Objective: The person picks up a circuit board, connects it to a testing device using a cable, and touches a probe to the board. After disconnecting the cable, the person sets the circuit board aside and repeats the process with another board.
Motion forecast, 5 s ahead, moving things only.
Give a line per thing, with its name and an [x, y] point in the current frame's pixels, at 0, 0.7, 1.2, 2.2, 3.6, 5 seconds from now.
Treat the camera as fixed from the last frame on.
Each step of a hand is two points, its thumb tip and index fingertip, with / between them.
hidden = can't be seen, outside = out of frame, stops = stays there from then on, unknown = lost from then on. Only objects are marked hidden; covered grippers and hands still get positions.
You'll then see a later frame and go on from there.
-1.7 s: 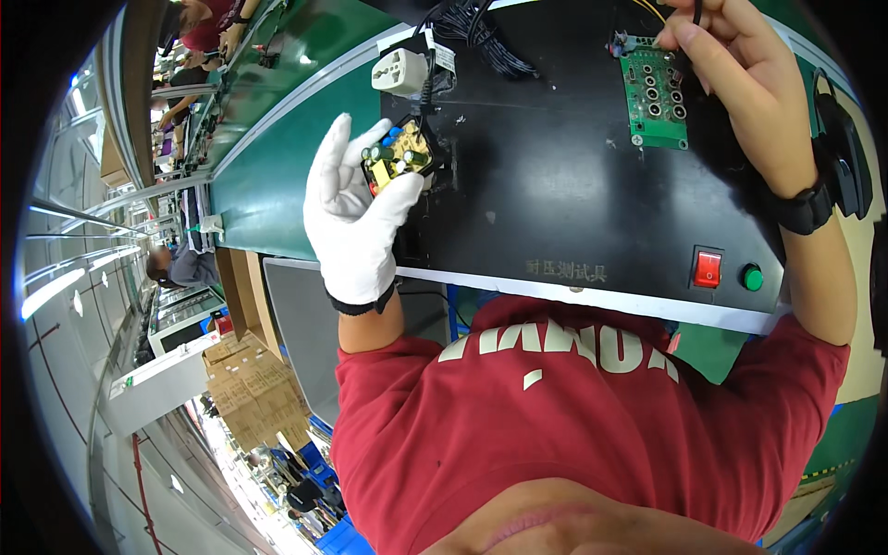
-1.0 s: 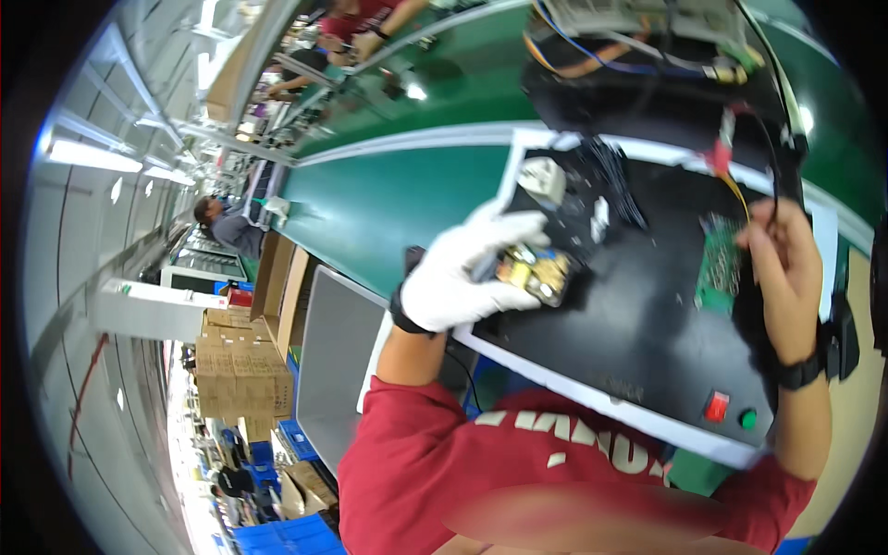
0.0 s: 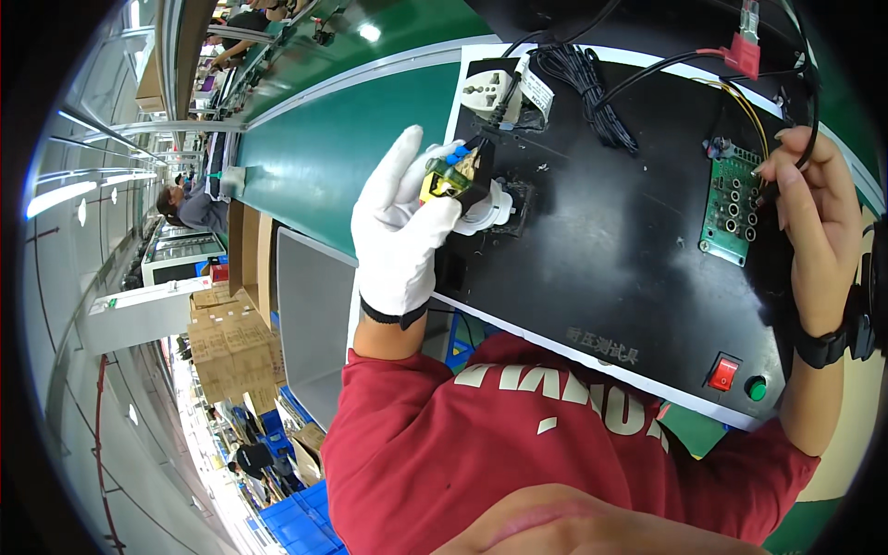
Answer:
power adapter circuit board with black cable: [459, 173] [480, 204] [471, 208] [492, 211] [496, 207] [232, 91]
left hand: [441, 199]/[416, 132] [488, 250]/[452, 137] [463, 258]/[452, 134] [487, 264]/[488, 157] [495, 260]/[509, 167] [242, 87]/[232, 87]
right hand: [786, 167]/[775, 127] [780, 172]/[772, 136] [776, 172]/[774, 142] [773, 231]/[778, 216] [754, 217]/[764, 218] unknown

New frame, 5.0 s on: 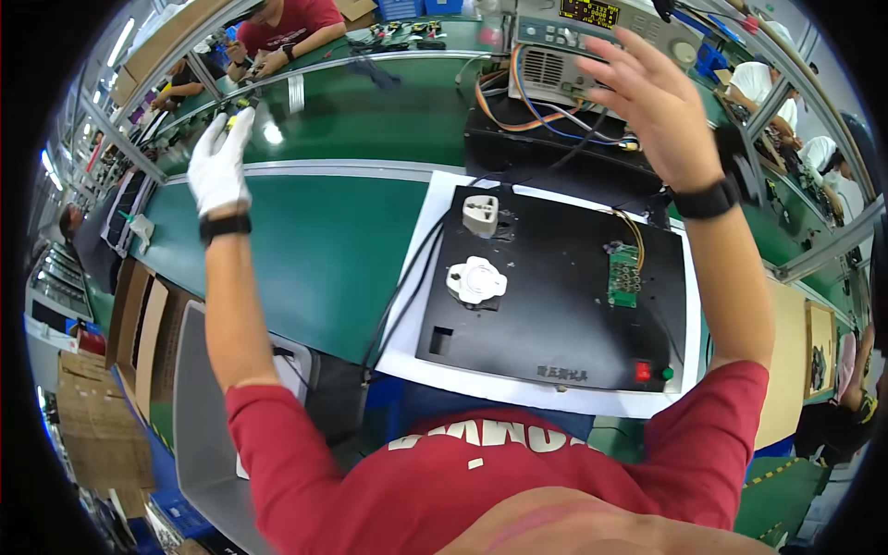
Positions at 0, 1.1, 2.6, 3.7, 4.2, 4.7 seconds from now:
power adapter circuit board with black cable: [236, 121] hidden hidden hidden [454, 106] [454, 106]
power adapter circuit board with black cable: hidden [725, 189] [662, 316] [739, 62] hidden hidden
left hand: [253, 122]/[232, 118] [453, 144]/[462, 134] [636, 341]/[696, 274] [739, 110]/[732, 0] unknown
right hand: [631, 71]/[620, 45] [714, 200]/[721, 199] [659, 337]/[676, 295] [730, 233]/[698, 225] [633, 334]/[630, 298] [585, 341]/[576, 297]

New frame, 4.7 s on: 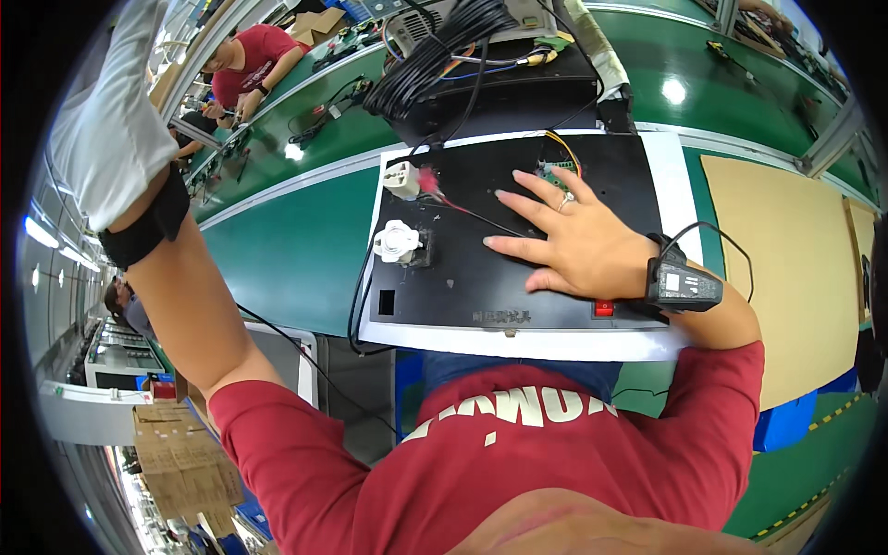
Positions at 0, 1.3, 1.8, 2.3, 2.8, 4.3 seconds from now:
power adapter circuit board with black cable: hidden [377, 213] [371, 217] [398, 222] [402, 231] [371, 216]
right hand: [534, 280]/[505, 233] [618, 146]/[590, 143] [602, 132]/[594, 150] [613, 124]/[605, 124] [562, 168]/[584, 181] [575, 208]/[589, 194]

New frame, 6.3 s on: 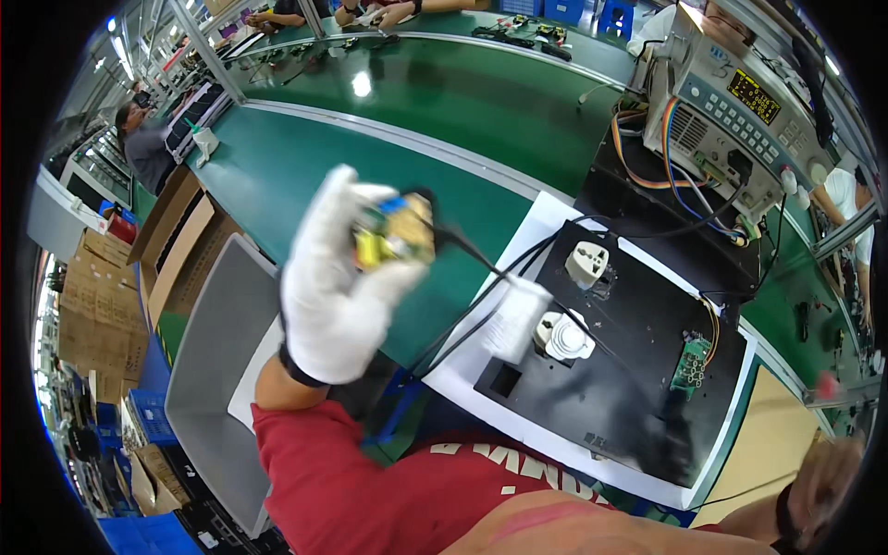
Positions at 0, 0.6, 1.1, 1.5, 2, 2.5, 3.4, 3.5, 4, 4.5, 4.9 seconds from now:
power adapter circuit board with black cable: [394, 232] [432, 100] [562, 65] [562, 65] [562, 65] [562, 65] hidden hidden hidden hidden hidden
power adapter circuit board with black cable: [790, 266] [790, 266] [790, 266] [790, 266] [790, 266] [790, 266] [790, 266] [790, 266] [792, 288] [821, 446] [666, 452]
left hand: [418, 269]/[357, 162] [439, 100]/[420, 99] [575, 153]/[575, 138] [569, 153]/[568, 141] [565, 149]/[562, 137] [561, 147]/[559, 135] [530, 165]/[523, 158] [529, 167]/[523, 161] [507, 145]/[500, 127] [684, 412]/[742, 359] [630, 462]/[697, 431]

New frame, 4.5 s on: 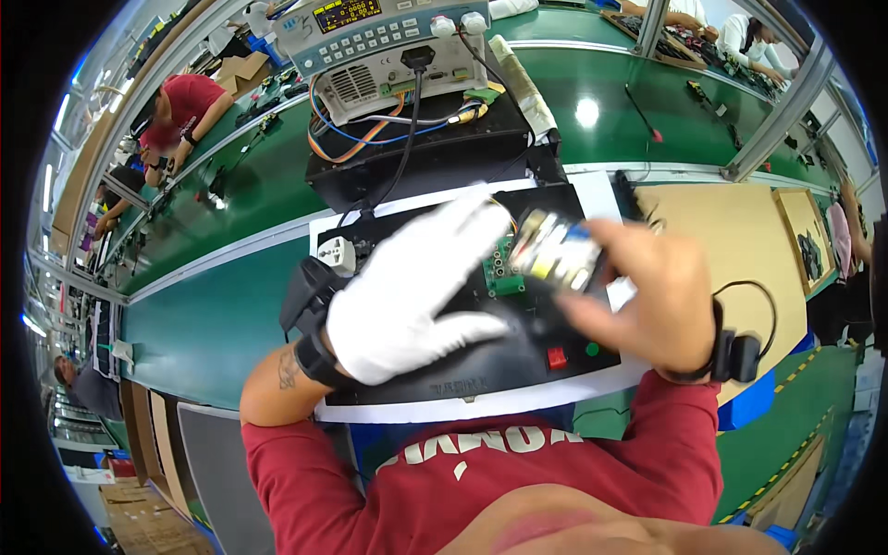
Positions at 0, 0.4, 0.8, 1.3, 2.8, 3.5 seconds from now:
power adapter circuit board with black cable: [558, 253] [486, 368] [453, 366] [421, 366] [274, 291] [312, 293]
left hand: [483, 316]/[489, 223] [467, 395]/[486, 330] [445, 400]/[451, 328] [422, 404]/[408, 318] [278, 336]/[233, 258] [313, 306]/[280, 263]
right hand: [578, 290]/[593, 227] [509, 402]/[499, 334] [647, 156]/[650, 160] [726, 143]/[731, 146] [745, 167]/[742, 172] [538, 192]/[511, 200]

